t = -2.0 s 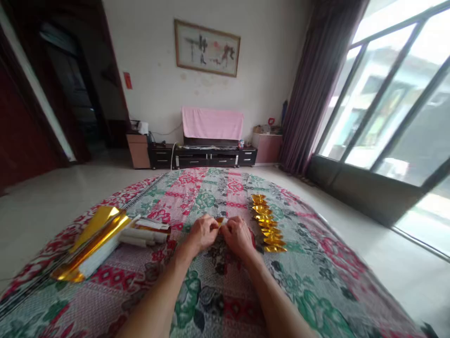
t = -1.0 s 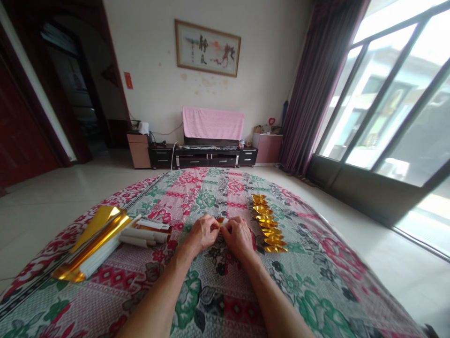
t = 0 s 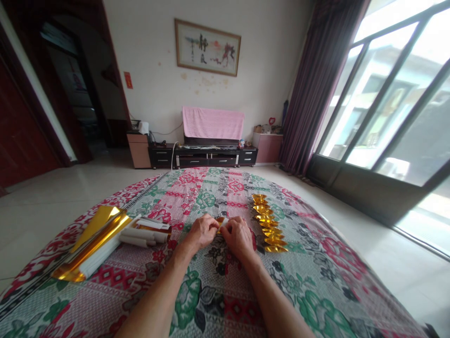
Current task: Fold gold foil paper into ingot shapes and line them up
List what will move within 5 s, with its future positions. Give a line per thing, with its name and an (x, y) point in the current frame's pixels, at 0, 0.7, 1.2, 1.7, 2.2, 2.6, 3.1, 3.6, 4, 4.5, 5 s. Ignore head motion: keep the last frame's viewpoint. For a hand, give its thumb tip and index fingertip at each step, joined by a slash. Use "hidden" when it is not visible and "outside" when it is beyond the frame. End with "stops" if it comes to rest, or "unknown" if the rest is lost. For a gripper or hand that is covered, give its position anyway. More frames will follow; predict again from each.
left hand: (214, 227)/(219, 230) (216, 229)/(219, 229) (210, 225)/(215, 221) (214, 226)/(220, 226) (211, 223)/(216, 223) (214, 228)/(217, 226) (210, 222)/(217, 223) (206, 230)/(217, 219) (210, 226)/(219, 214) (210, 223)/(219, 217) (214, 227)/(222, 223)
right hand: (226, 226)/(226, 232) (232, 225)/(229, 228) (229, 225)/(225, 221) (231, 229)/(228, 214) (229, 229)/(224, 223) (226, 232)/(222, 227) (226, 238)/(218, 229) (224, 235)/(216, 225) (227, 233)/(219, 220) (226, 228)/(218, 220) (225, 227)/(217, 222)

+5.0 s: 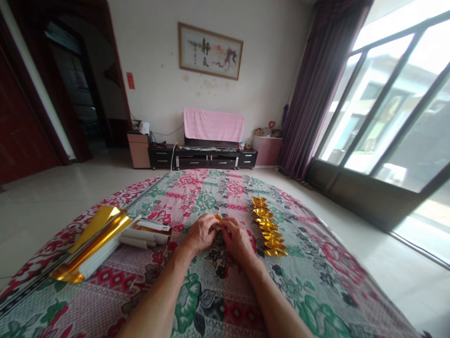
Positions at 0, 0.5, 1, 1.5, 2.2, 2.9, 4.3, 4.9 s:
left hand: (214, 230)/(222, 225) (212, 232)/(220, 231) (214, 230)/(218, 232) (216, 230)/(218, 231) (215, 227)/(216, 232) stops
right hand: (225, 229)/(217, 225) (228, 231)/(219, 227) (226, 232)/(219, 232) stops

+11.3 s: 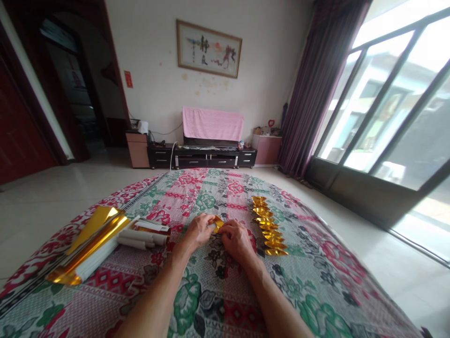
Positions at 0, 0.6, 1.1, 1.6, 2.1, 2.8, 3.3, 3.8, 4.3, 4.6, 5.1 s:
left hand: (211, 227)/(216, 219) (207, 222)/(216, 214) (208, 226)/(214, 229) (208, 227)/(214, 229) (208, 227)/(214, 229) (207, 229)/(214, 229) (211, 225)/(217, 221) (211, 225)/(217, 223) (212, 226)/(217, 226) (212, 225)/(218, 225) (217, 226)/(223, 225)
right hand: (225, 234)/(217, 234) (222, 235)/(218, 236) (224, 235)/(218, 235) (221, 235)/(216, 234) (220, 235)/(215, 233) (222, 229)/(221, 232) (225, 226)/(222, 228) (227, 227)/(223, 224) (226, 228)/(224, 231) (226, 230)/(225, 230) (227, 228)/(223, 225)

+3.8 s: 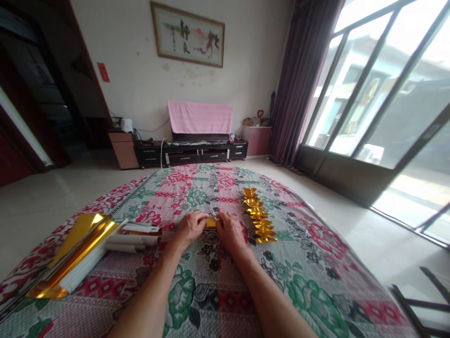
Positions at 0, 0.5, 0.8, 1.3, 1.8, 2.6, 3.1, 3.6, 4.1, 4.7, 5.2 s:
small folded gold foil paper: (211, 223) (211, 223) (211, 223) (212, 220) (213, 220) (213, 217) stops
left hand: (204, 220)/(209, 217) (204, 221)/(209, 220) (205, 220)/(210, 220) (209, 220)/(215, 219) (213, 222)/(216, 220) (211, 219)/(214, 218) stops

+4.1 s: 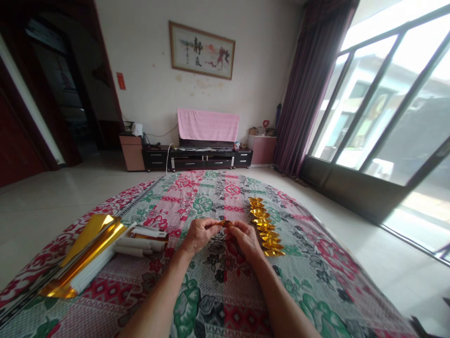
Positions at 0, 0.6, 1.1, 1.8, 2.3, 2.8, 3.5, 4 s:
left hand: (222, 226)/(223, 224) (219, 224)/(221, 225) (219, 227)/(222, 230) (221, 229)/(222, 229) (224, 231)/(221, 235) (223, 230)/(220, 235) (221, 227)/(219, 235) (218, 227)/(217, 233)

